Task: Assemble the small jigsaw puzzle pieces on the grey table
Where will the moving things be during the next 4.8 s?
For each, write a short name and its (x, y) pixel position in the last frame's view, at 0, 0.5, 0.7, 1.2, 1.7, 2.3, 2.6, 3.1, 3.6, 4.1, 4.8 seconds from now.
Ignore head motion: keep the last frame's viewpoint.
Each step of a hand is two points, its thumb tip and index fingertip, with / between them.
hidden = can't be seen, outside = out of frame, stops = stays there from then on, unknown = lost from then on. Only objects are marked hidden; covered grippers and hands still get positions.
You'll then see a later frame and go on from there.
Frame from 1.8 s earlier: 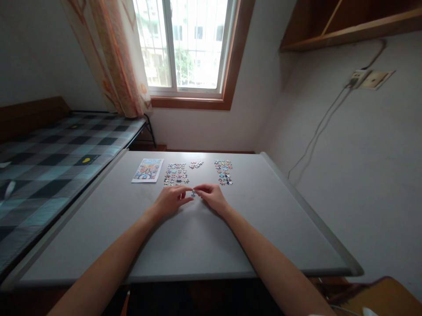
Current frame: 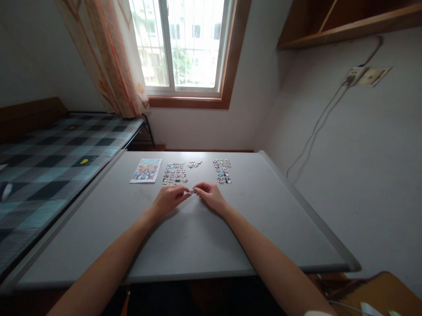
right hand: (194, 189)/(193, 190) (194, 190)/(192, 186) (193, 193)/(193, 177) (194, 193)/(196, 174) (194, 191)/(194, 179) (195, 188)/(195, 190) stops

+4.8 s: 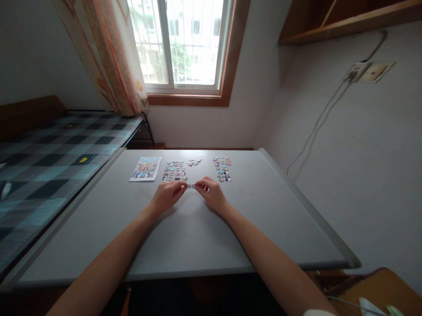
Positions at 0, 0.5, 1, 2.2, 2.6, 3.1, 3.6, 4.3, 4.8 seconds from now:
small jigsaw puzzle piece: (190, 186) (190, 187) (190, 187) (191, 187) (191, 188) (192, 190) (192, 189) (191, 190) (205, 174)
left hand: (186, 188)/(187, 188) (186, 189)/(188, 190) (186, 188)/(188, 189) (186, 189)/(187, 189) (188, 191)/(188, 187) stops
right hand: (195, 187)/(194, 187) (195, 188)/(194, 189) (195, 187)/(194, 189) (196, 187)/(195, 188) (196, 187)/(195, 188) (197, 189)/(193, 189) (197, 189)/(192, 186) (194, 191)/(191, 188) (209, 176)/(207, 174)

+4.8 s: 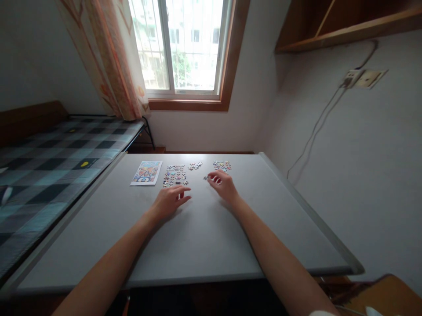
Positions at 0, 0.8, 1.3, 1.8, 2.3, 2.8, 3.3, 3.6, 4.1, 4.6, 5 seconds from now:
small jigsaw puzzle piece: (206, 178) (233, 171) stops
right hand: (209, 180)/(208, 177) (232, 172)/(232, 170) (233, 174)/(229, 173) (232, 174)/(230, 171) (230, 173)/(228, 172) (211, 173)/(209, 169) (196, 167)/(198, 166) stops

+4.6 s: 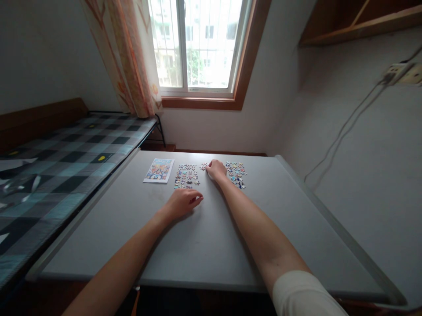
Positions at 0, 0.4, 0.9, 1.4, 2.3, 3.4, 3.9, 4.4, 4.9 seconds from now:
small jigsaw puzzle piece: (207, 168) (207, 168) (206, 168) (205, 178) (201, 192) (203, 192) (201, 190) stops
left hand: (201, 199)/(202, 200) (201, 199)/(202, 200) (202, 200)/(202, 201) (201, 200)/(202, 200) (199, 195)/(200, 192) (202, 198)/(200, 192) (201, 197)/(199, 191) (200, 195)/(198, 189) (197, 191)/(198, 187)
right hand: (207, 167)/(209, 167) (207, 166)/(209, 166) (207, 166)/(209, 166) (207, 179)/(206, 179) (203, 195)/(201, 192) (204, 191)/(201, 190) (203, 192)/(202, 189) (203, 191)/(203, 194) (206, 188)/(205, 190)

